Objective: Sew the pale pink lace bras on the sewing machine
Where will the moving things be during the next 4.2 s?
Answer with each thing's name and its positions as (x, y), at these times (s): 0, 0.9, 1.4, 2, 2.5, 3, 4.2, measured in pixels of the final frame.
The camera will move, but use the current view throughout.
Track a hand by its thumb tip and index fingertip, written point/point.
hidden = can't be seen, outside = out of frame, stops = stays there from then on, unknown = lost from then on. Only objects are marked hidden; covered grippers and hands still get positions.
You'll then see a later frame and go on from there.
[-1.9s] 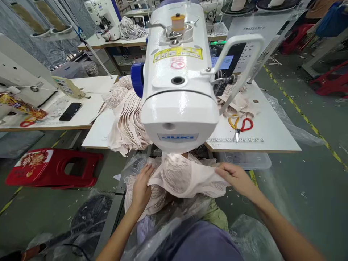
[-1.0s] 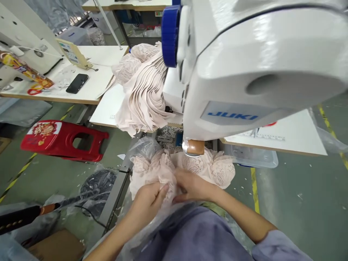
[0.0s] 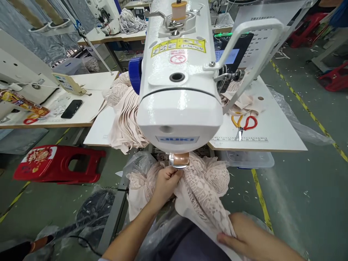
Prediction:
pale pink lace bra: (202, 203) (186, 173) (185, 176) (198, 177) (204, 210) (185, 173) (189, 171)
left hand: (181, 171)/(178, 180) (171, 154)/(168, 155) (165, 154)/(161, 159) (160, 154)/(160, 154) (206, 208)/(190, 201) (172, 153)/(169, 159) (168, 151)/(158, 160)
right hand: (218, 229)/(219, 231) (184, 152)/(191, 160) (194, 189)/(189, 186) (214, 181)/(211, 189) (201, 204)/(207, 214) unknown

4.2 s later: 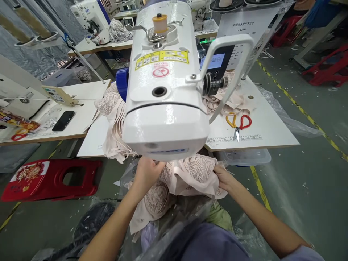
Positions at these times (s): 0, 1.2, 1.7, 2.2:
left hand: (165, 158)/(154, 169) (168, 160)/(166, 165) (161, 161)/(162, 165) unknown
right hand: (202, 164)/(200, 161) (179, 160)/(193, 166) (182, 161)/(195, 165) (197, 167)/(208, 174)

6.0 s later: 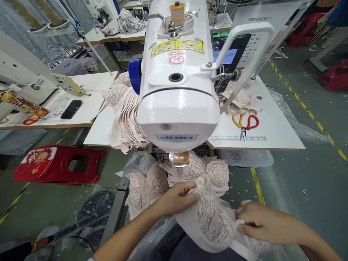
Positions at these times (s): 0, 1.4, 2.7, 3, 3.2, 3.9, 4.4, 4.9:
pale pink lace bra: (215, 217) (195, 185) (196, 174) (198, 174) (189, 170) (185, 174) (184, 176) (180, 174)
left hand: (203, 198)/(194, 201) (183, 166)/(172, 177) (166, 153)/(164, 157) (168, 166)/(170, 159) (231, 235)/(248, 212) (170, 147)/(169, 149) (168, 148)/(164, 148) unknown

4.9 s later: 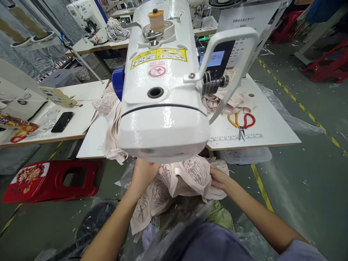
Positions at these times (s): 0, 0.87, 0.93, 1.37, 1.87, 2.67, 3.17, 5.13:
pale pink lace bra: (179, 181) (200, 211) (191, 196) (182, 181) (185, 180) (194, 182) (203, 182) (206, 175)
right hand: (198, 170)/(193, 162) (191, 203)/(188, 208) (187, 186)/(186, 191) (179, 159)/(194, 163) (181, 161)/(195, 165) (197, 168)/(202, 176) (231, 166)/(231, 161) unknown

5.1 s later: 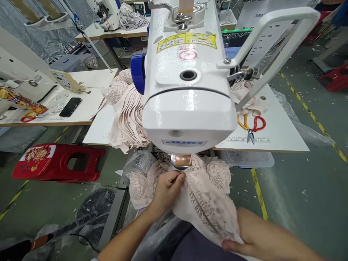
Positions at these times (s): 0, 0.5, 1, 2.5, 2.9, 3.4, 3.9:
pale pink lace bra: (207, 207) (207, 214) (191, 179) (201, 179) (188, 179) (186, 178) (181, 178)
left hand: (185, 174)/(179, 187) (205, 193)/(200, 204) (175, 156)/(171, 158) (206, 210)/(212, 189) (180, 167)/(170, 176) (168, 152)/(166, 152) (165, 147)/(158, 152)

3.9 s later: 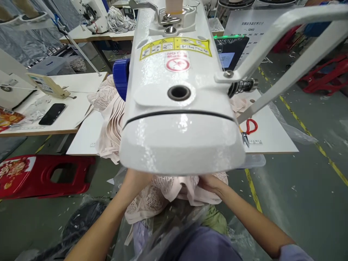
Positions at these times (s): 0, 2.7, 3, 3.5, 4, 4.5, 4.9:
pale pink lace bra: (177, 190) (191, 188) (192, 188) (206, 186) (191, 186) (203, 184) (203, 184)
pale pink lace bra: hidden (136, 205) (136, 205) (136, 205) (137, 204) (158, 239) (217, 244)
left hand: (158, 157)/(151, 164) (172, 201)/(158, 172) (169, 193)/(165, 174) (177, 197)/(181, 181) (130, 200)/(121, 216) (148, 210)/(148, 212) (189, 201)/(176, 215)
right hand: (195, 173)/(182, 163) (197, 170)/(210, 177) (198, 175)/(205, 181) (244, 177)/(251, 182) (185, 188)/(189, 169) unknown

